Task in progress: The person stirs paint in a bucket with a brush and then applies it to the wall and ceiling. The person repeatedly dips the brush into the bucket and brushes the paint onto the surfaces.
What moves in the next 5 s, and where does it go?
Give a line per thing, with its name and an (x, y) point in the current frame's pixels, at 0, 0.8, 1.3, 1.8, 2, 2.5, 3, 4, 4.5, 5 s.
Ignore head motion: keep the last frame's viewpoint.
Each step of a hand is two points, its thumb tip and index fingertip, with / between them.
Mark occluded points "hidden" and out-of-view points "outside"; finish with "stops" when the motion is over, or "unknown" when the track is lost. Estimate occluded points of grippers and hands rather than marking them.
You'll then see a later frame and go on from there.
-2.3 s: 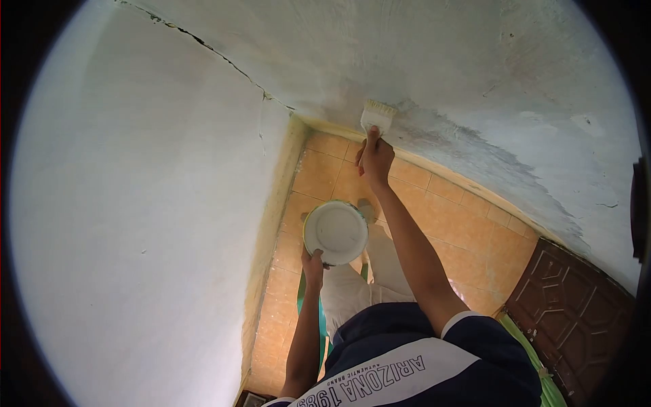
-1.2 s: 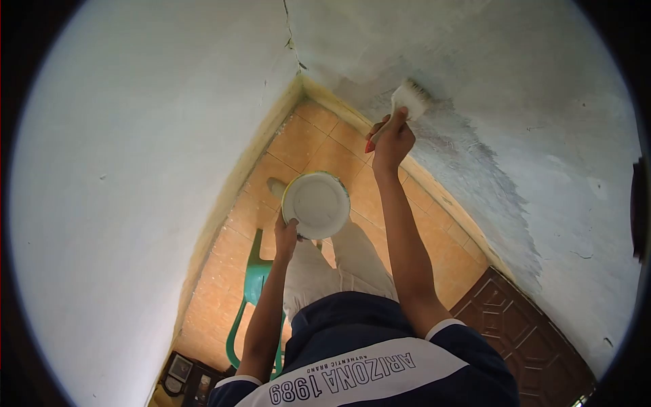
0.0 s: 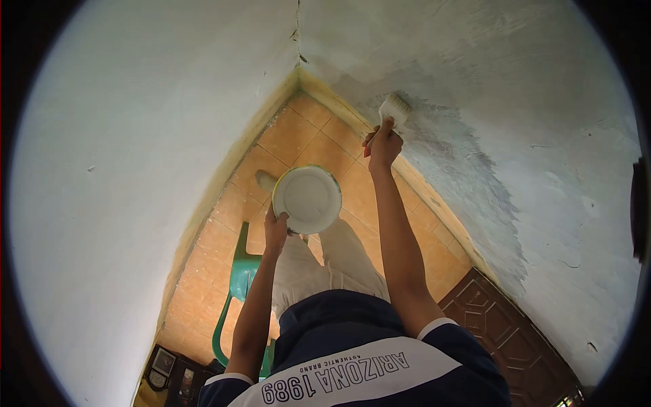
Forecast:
white paintbrush with red-tipped handle: (391, 116) (406, 119) (447, 103) (393, 114) (385, 115) (384, 110) (370, 111) (391, 114) (386, 118) (372, 116)
small round bucket of white paint: (307, 199) (310, 201) (318, 189) (301, 198) (295, 198) (307, 198) (307, 198) (304, 198) (306, 191) (312, 193)
left hand: (286, 215)/(283, 200) (289, 216)/(285, 198) (297, 206)/(296, 194) (282, 214)/(280, 202) (277, 214)/(273, 202) (292, 212)/(291, 204) (294, 211)/(293, 205) (290, 210)/(289, 202) (291, 205)/(289, 196) (298, 206)/(295, 197)
right hand: (391, 115)/(374, 131) (407, 122)/(385, 136) (448, 109)/(416, 123) (393, 114)/(375, 128) (387, 115)/(372, 128) (385, 111)/(366, 122) (375, 112)/(358, 121) (393, 118)/(376, 125) (386, 119)/(374, 126) (374, 115)/(360, 125)

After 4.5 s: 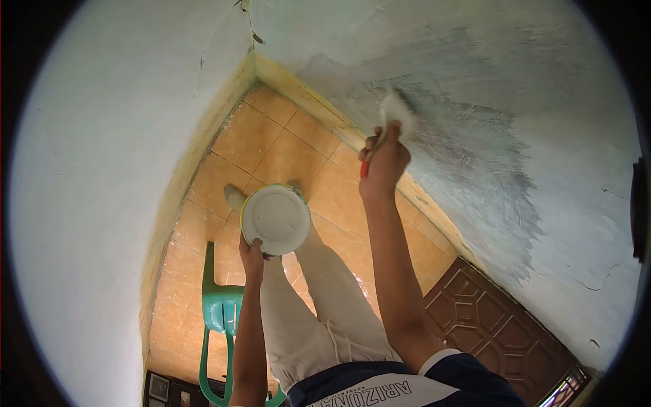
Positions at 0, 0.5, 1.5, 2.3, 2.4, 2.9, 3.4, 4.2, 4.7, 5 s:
white paintbrush with red-tipped handle: (393, 119) (368, 115) (389, 110) (394, 112) (409, 111) (360, 108) (401, 111) (383, 104) (408, 109) (373, 104)
small round bucket of white paint: (276, 219) (284, 220) (283, 213) stops
left hand: (259, 241)/(255, 227) (267, 240)/(263, 227) (268, 234)/(264, 223) stops
right hand: (394, 121)/(374, 131) (371, 114)/(350, 129) (402, 112)/(374, 124) (402, 113)/(376, 129) (415, 117)/(383, 134) (363, 109)/(343, 129) (404, 117)/(374, 132) (385, 108)/(360, 125) (407, 116)/(376, 132) (376, 108)/(352, 125)

